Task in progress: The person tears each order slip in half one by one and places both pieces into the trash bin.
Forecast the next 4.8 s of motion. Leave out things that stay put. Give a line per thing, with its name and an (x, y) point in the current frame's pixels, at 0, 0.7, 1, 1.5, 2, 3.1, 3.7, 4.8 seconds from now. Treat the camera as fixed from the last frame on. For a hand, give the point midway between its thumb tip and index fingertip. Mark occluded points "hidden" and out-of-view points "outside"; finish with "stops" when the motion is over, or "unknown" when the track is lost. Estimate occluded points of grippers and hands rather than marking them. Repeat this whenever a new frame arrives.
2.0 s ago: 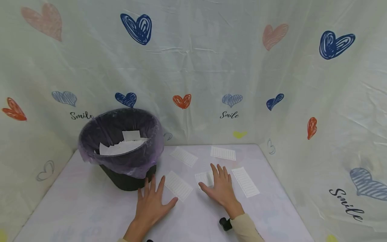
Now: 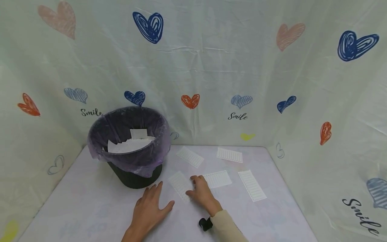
white order slip: (181, 186) (184, 191) (185, 193) (189, 200) (189, 200) (186, 202) (186, 202) (183, 196)

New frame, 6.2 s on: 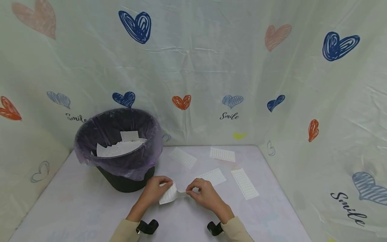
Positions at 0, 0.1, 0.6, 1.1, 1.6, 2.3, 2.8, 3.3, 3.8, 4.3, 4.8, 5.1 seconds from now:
white order slip: (174, 194) (174, 194) (173, 192) (172, 191) (165, 191) (162, 192) (162, 188) (166, 182) (157, 169) (146, 159) (132, 149) (125, 145)
white order slip half: hidden hidden hidden hidden (186, 192) (192, 193) (195, 188) (194, 179) (192, 171) (186, 161) (178, 153) (170, 148)
left hand: (170, 185) (169, 184) (166, 182) (163, 183) (162, 183) (164, 184) (167, 180) (172, 175) (161, 161) (150, 151) (135, 141) (127, 137)
right hand: (184, 194) (184, 195) (186, 195) (188, 195) (189, 195) (194, 190) (196, 183) (195, 174) (193, 166) (188, 157) (179, 147) (173, 141)

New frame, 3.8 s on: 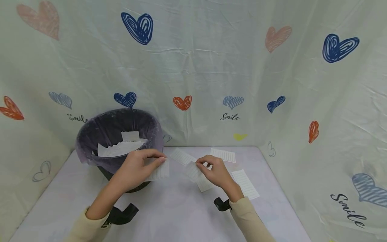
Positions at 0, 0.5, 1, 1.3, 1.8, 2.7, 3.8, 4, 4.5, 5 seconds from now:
white order slip: (158, 169) (147, 158) (134, 149) (126, 144) (114, 137) (104, 133) (110, 139) hidden hidden hidden
white order slip half: (192, 171) (187, 162) (178, 153) (171, 148) (159, 137) (143, 126) (139, 139) hidden hidden hidden
left hand: (162, 161) (151, 150) (137, 141) (128, 137) (114, 127) (105, 120) (113, 127) (119, 127) (140, 130) (159, 144)
right hand: (194, 166) (188, 157) (180, 147) (174, 142) (161, 129) (143, 117) (138, 123) (141, 122) (167, 127) (187, 140)

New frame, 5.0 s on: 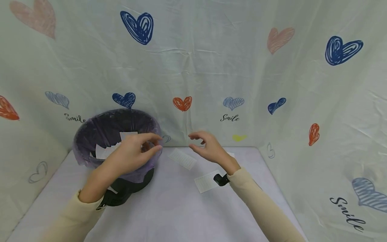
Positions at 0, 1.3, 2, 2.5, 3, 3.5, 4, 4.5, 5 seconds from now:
white order slip: (209, 182) (209, 182) (210, 184) (209, 184) (208, 185) (205, 188) (198, 195) (195, 197) (191, 199)
left hand: (158, 146) (189, 179) (189, 186) (188, 187) (188, 189) (187, 189) (184, 185) (184, 183) (184, 188)
right hand: (187, 142) (209, 173) (211, 177) (211, 179) (209, 180) (205, 182) (196, 184) (190, 185) (186, 187)

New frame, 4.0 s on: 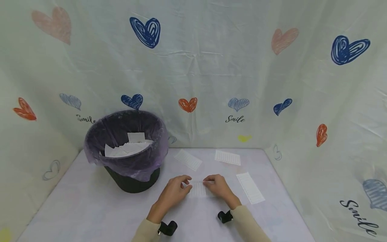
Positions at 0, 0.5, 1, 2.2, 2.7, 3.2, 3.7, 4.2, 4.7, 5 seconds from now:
white order slip: (201, 189) (197, 191) (193, 193) (189, 198) (189, 200) (188, 200) (188, 200) (188, 200) (187, 198) (186, 198)
left hand: (189, 185) (189, 183) (189, 188) (187, 191) (188, 191) (188, 192) (188, 192) (188, 192) (185, 190) (181, 190)
right hand: (201, 184) (195, 185) (191, 187) (190, 191) (190, 192) (189, 192) (189, 192) (189, 192) (191, 190) (194, 191)

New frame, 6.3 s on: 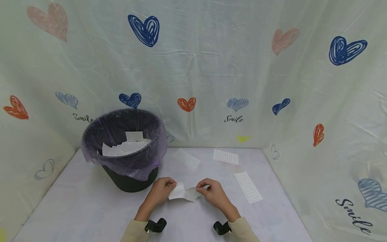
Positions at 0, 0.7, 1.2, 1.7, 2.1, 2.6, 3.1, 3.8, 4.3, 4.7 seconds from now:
white order slip: (184, 193) (183, 192) (183, 192) (174, 190) (172, 195) (172, 193) (169, 193) (161, 180) (147, 170) (131, 158)
white order slip half: hidden hidden hidden (194, 194) (198, 194) (201, 191) (196, 183) (187, 170) (178, 158) (167, 148)
left hand: (173, 187) (171, 187) (169, 187) (168, 187) (167, 186) (170, 187) (171, 184) (162, 171) (146, 161) (129, 149)
right hand: (195, 191) (197, 191) (198, 191) (199, 192) (202, 191) (204, 188) (200, 179) (190, 166) (181, 154) (172, 144)

